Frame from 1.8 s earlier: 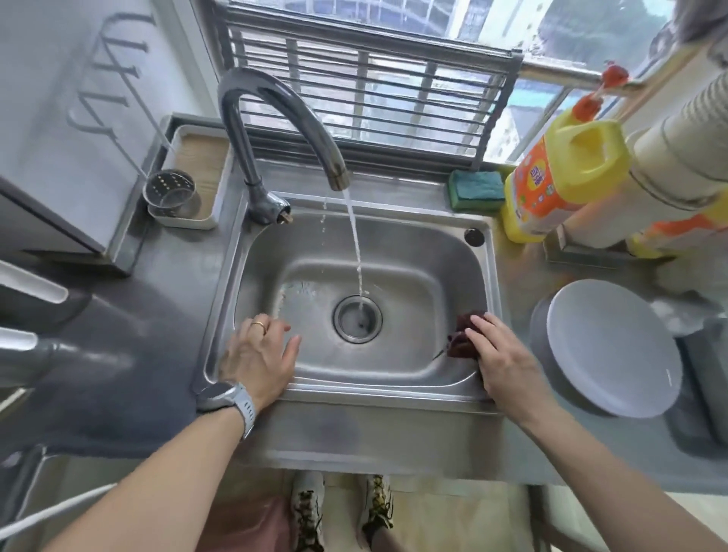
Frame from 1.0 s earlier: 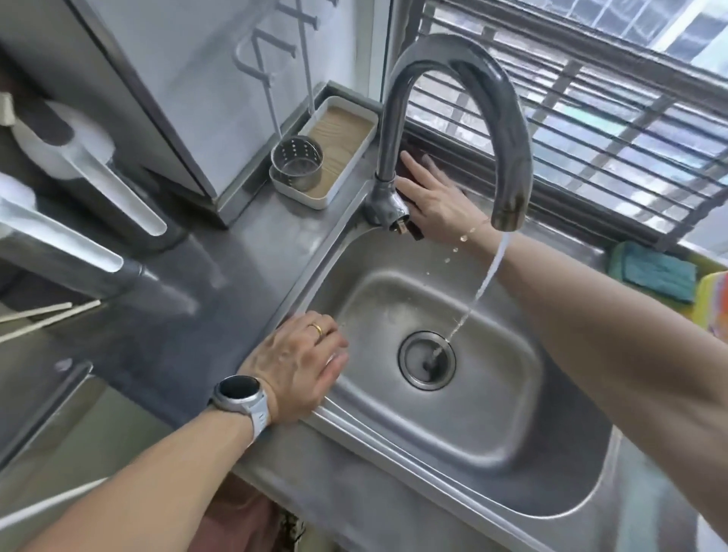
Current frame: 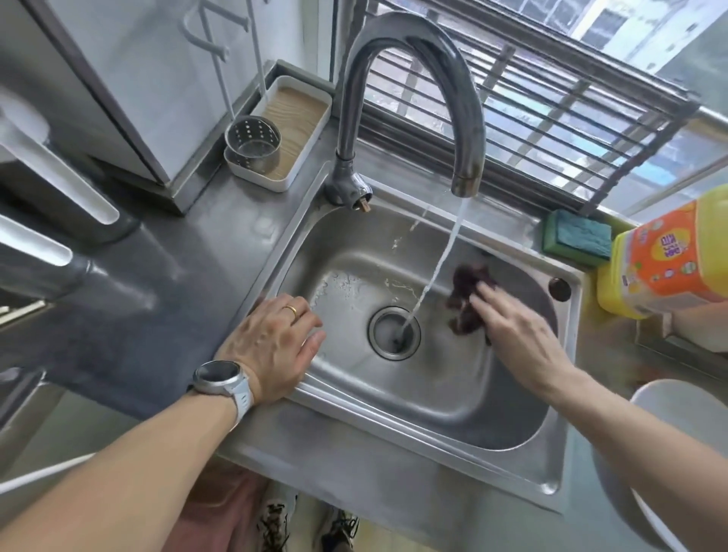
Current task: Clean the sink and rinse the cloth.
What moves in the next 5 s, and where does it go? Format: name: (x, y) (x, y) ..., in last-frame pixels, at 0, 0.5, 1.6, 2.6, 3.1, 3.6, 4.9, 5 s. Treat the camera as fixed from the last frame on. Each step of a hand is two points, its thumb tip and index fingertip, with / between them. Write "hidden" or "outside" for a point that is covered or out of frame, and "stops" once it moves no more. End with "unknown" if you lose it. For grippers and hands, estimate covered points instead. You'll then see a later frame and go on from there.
dark brown cloth: (469, 299) (320, 358) (365, 399) (529, 427) (469, 267) (398, 268) (332, 311) (331, 345)
left hand: (319, 329)/(314, 331) (294, 300)/(298, 289) (297, 253)/(301, 241) (325, 296)/(322, 285) (313, 321)/(310, 314) (311, 321)/(311, 315) (289, 314)/(303, 302) (290, 311)/(304, 301)
right hand: (503, 329)/(483, 297) (324, 361)/(310, 363) (335, 412)/(341, 398) (530, 454)/(529, 420) (515, 281)/(473, 271) (430, 285)/(407, 266) (307, 327)/(320, 306) (312, 353)/(323, 345)

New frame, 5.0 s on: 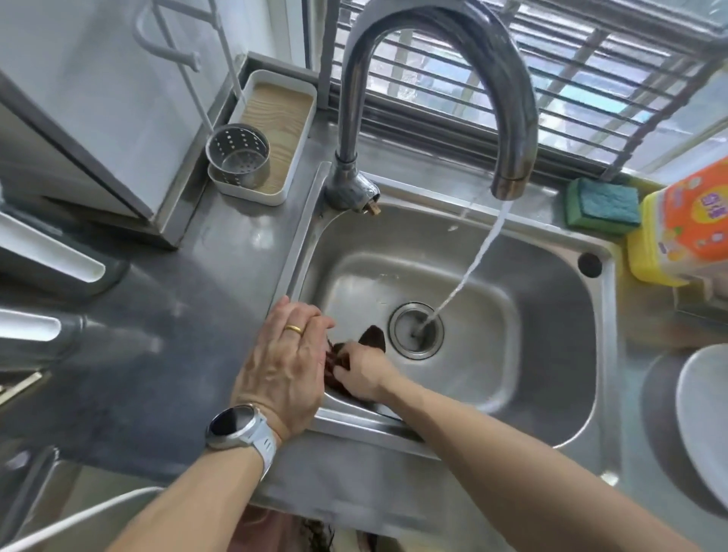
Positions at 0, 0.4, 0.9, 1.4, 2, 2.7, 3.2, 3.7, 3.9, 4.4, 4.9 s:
dark brown cloth: (355, 356) (494, 352) (491, 387) (328, 254) (404, 415) (413, 235) (428, 317) (443, 312) (475, 318) (433, 297) (451, 297)
left hand: (312, 338)/(324, 324) (314, 340)/(328, 325) (340, 351)/(331, 337) (342, 341)/(319, 291) (344, 311)/(330, 281) (352, 327)/(341, 312) (360, 331)/(353, 318) (429, 264)/(421, 287) (461, 299)/(461, 297) (419, 286)/(396, 294) (446, 309)/(470, 302)
right hand: (337, 368)/(346, 357) (499, 381)/(488, 346) (484, 406)/(487, 401) (332, 235)/(331, 246) (414, 436)/(429, 432) (440, 239)/(419, 234) (432, 299)/(425, 283) (454, 266)/(441, 278) (511, 320)/(511, 306) (484, 272)/(488, 270) (437, 296)/(451, 280)

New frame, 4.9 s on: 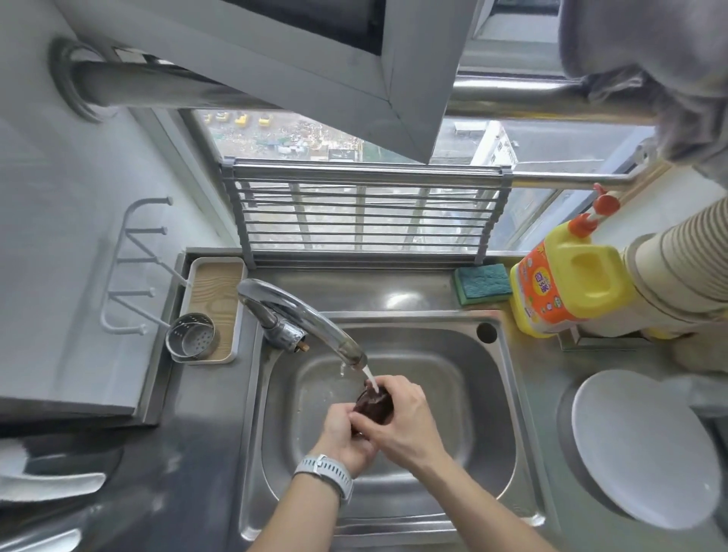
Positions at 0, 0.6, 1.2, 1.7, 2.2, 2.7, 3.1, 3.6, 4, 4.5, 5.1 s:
dark brown cloth: (373, 406) (376, 390) (376, 391) (374, 395) (376, 422) (381, 421) (383, 423) (381, 415) (389, 421) (397, 417) (420, 416)
left hand: (375, 414)/(392, 401) (399, 382)/(408, 385) (385, 390)/(404, 380) (388, 406)/(388, 383) (384, 405)/(376, 384) (384, 420)/(376, 399) (374, 425)/(373, 422) (384, 442)/(383, 433) (405, 441)/(391, 441) (382, 420)/(386, 417) (363, 467)/(332, 467)
right hand: (356, 416)/(368, 395) (378, 372)/(382, 378) (366, 358)/(379, 361) (381, 379)/(381, 396) (374, 431)/(368, 429) (391, 428)/(395, 412) (397, 417)/(393, 413) (398, 432)/(398, 419) (404, 432)/(398, 416) (410, 420)/(419, 418) (470, 411)/(480, 391)

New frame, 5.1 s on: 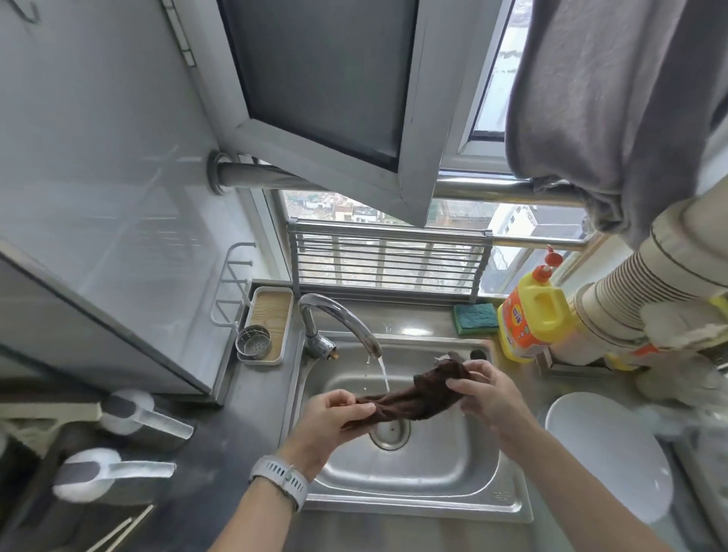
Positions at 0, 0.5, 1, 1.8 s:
dark brown cloth: (416, 396) (316, 319) (326, 320) (326, 320)
left hand: (375, 410)/(356, 409) (266, 351)/(277, 354) (329, 392)/(337, 397) (316, 371)/(320, 360)
right hand: (448, 387)/(455, 374) (365, 279)/(372, 284) (349, 401)/(345, 404) (319, 346)/(329, 355)

